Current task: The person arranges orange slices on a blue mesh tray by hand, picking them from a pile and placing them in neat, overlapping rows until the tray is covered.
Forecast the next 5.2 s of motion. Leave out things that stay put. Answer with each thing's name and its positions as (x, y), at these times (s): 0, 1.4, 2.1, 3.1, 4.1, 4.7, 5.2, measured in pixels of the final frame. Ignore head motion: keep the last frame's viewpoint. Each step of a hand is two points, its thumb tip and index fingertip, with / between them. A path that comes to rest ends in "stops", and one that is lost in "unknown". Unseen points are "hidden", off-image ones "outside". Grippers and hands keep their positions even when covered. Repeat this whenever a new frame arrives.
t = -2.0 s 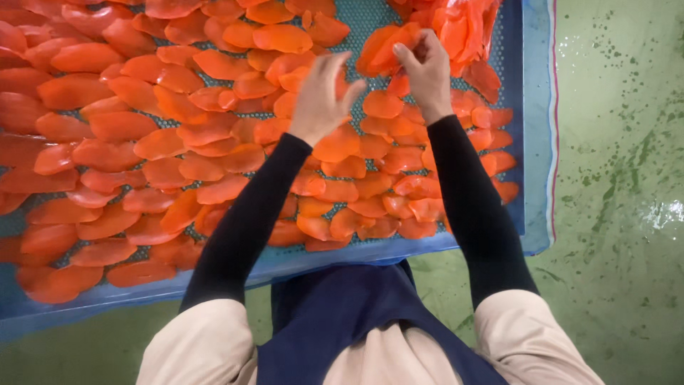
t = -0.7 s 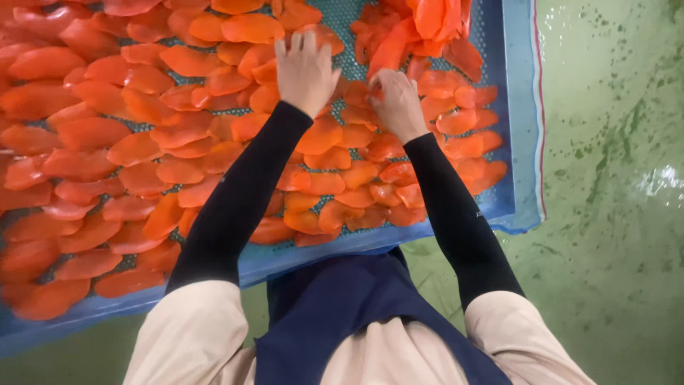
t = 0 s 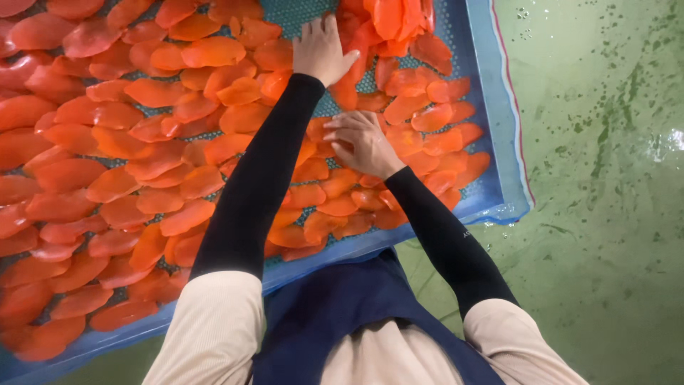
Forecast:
few stuck-together orange slices: (348, 64) (273, 151) (289, 112) (244, 89) (312, 94) (309, 99) (319, 69)
oval orange slice: hidden hidden hidden (284, 75) (314, 55) stops
left hand: (357, 50)/(331, 19) (241, 133)/(249, 133) (283, 126)/(284, 103) (248, 99)/(239, 98) (318, 103)/(306, 97) (299, 127)/(296, 107) (385, 88)/(372, 65)
right hand: (338, 133)/(330, 135) (315, 141)/(313, 135) (307, 106)/(307, 105) (306, 61)/(299, 56) (332, 117)/(336, 93) (358, 75)/(354, 67) (408, 27)/outside

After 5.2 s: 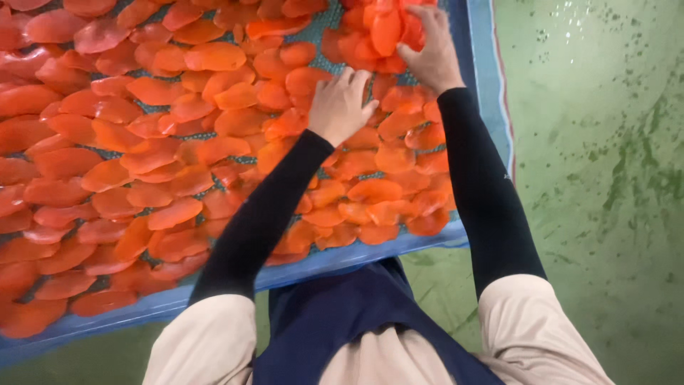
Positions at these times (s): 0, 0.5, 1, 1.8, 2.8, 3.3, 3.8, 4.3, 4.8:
thin stack of orange slices: (411, 30) (359, 122) (253, 205) (204, 234) hidden hidden hidden hidden hidden
handful of orange slices: hidden hidden hidden hidden (380, 40) (407, 24) (147, 219) (73, 234) (66, 246)
left hand: (376, 104)/(365, 80) (382, 129)/(356, 106) (225, 216)/(223, 208) (199, 259)/(196, 254) (247, 244)/(236, 232) (283, 230)/(276, 215) (163, 219)/(157, 201) (80, 236)/(52, 219) (65, 239)/(39, 221)
right hand: (403, 46)/(406, 8) (379, 121)/(371, 100) (270, 187)/(265, 177) (225, 230)/(223, 224) (381, 57)/(366, 23) (410, 17)/outside (149, 225)/(127, 202) (67, 190)/(38, 161) (34, 196)/(33, 181)

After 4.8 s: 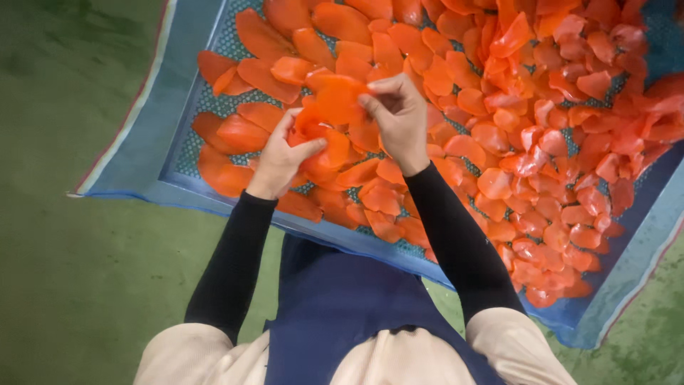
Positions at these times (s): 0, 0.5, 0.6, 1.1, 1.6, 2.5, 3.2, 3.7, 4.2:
handful of orange slices: (318, 144) (290, 125) (291, 127) (199, 171) (218, 164) (251, 136) (218, 94) (254, 25) (231, 28)
broad orange slice: (340, 98) (331, 41) stops
long orange slice: hidden hidden hidden (285, 105) (252, 105) hidden hidden hidden hidden
left hand: (326, 139)/(313, 109) (293, 124)/(286, 107) (295, 122)/(286, 105) (206, 166)/(190, 159) (219, 164)/(225, 164) (254, 144)/(247, 131) (210, 98)/(216, 92) (242, 32)/outside (243, 33)/(249, 6)
right hand: (359, 98)/(371, 88) (325, 101)/(324, 74) (312, 125)/(311, 102) (301, 111)/(300, 103) (284, 116)/(283, 109) (282, 140)/(270, 120) (253, 76)/(246, 48) (288, 2)/outside unknown

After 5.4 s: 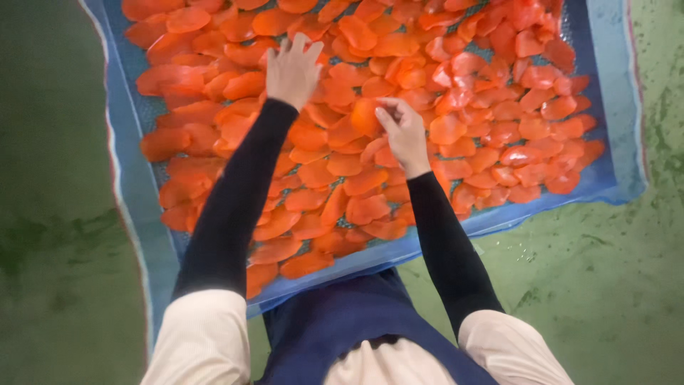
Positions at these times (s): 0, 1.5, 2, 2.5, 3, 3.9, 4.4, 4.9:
handful of orange slices: (315, 56) (319, 92) (396, 187) (409, 139) (387, 60) hidden hidden hidden
rounded orange slice: hidden hidden hidden (497, 138) (479, 129) hidden hidden hidden
oval orange slice: hidden hidden hidden hidden hidden (497, 61) (477, 72) hidden
left hand: (319, 63)/(319, 50) (321, 93)/(315, 82) (400, 182)/(386, 181) (417, 142)/(410, 125) (390, 65)/(390, 63) (453, 93)/(454, 83) (443, 195)/(439, 191) (493, 69)/(494, 59)
right hand: (378, 109)/(377, 101) (355, 62)/(349, 52) (403, 180)/(389, 174) (493, 155)/(506, 146) (473, 127)/(479, 114) (508, 67)/(510, 57) (514, 64)/(510, 49) (510, 51)/(508, 32)

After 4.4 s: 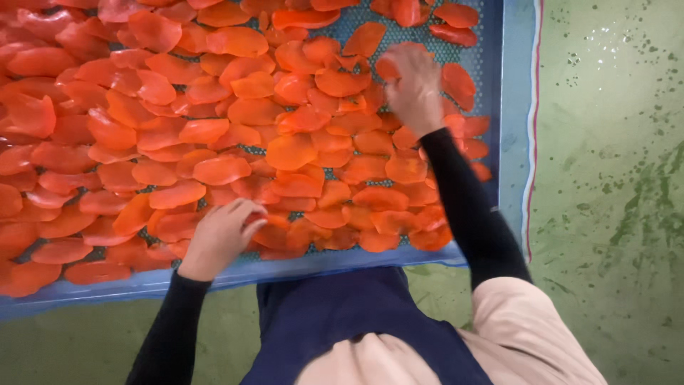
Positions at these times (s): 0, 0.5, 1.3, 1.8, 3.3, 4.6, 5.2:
dark orange slice: (457, 86) (457, 86) (470, 75) (480, 66) (457, 63) (457, 63) hidden
left hand: (263, 219)/(261, 214) (367, 81)/(365, 70) (389, 68)/(390, 68) (441, 97)/(429, 79) outside (355, 123)/(353, 121) (332, 110)/(326, 118)
right hand: (390, 80)/(379, 60) (403, 62)/(396, 38) (439, 75)/(437, 72) (489, 69)/(491, 58) (424, 193)/(426, 183) (426, 103)/(431, 97) (345, 138)/(351, 121)

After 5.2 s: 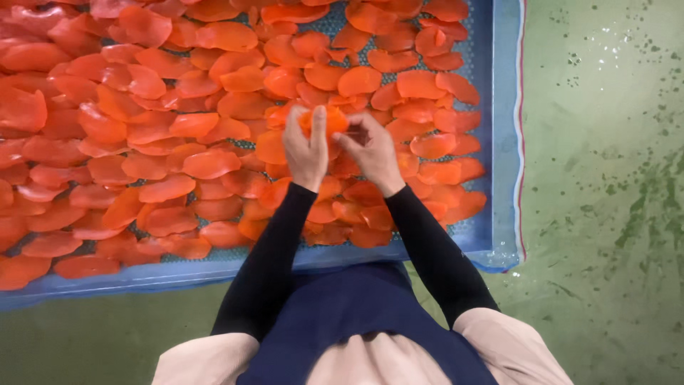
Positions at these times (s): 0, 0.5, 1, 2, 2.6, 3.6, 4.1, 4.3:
small bunch of orange slices: (324, 121) (288, 115) (320, 75) hidden hidden hidden hidden hidden
thick bunch of orange slices: hidden hidden hidden (278, 0) (285, 133) (197, 219) (233, 221) (174, 213)
left hand: (319, 109)/(315, 117) (294, 115)/(288, 107) (312, 80)/(302, 70) (290, 4)/outside (304, 148)/(291, 123) (187, 209)/(199, 227) (205, 232)/(214, 217) (180, 214)/(179, 203)
right hand: (334, 136)/(340, 120) (314, 63)/(320, 51) (361, 42)/(352, 53) (384, 153)/(384, 146) (370, 136)/(373, 121) (325, 173)/(316, 170) (270, 193)/(265, 191) (260, 170)/(265, 163)

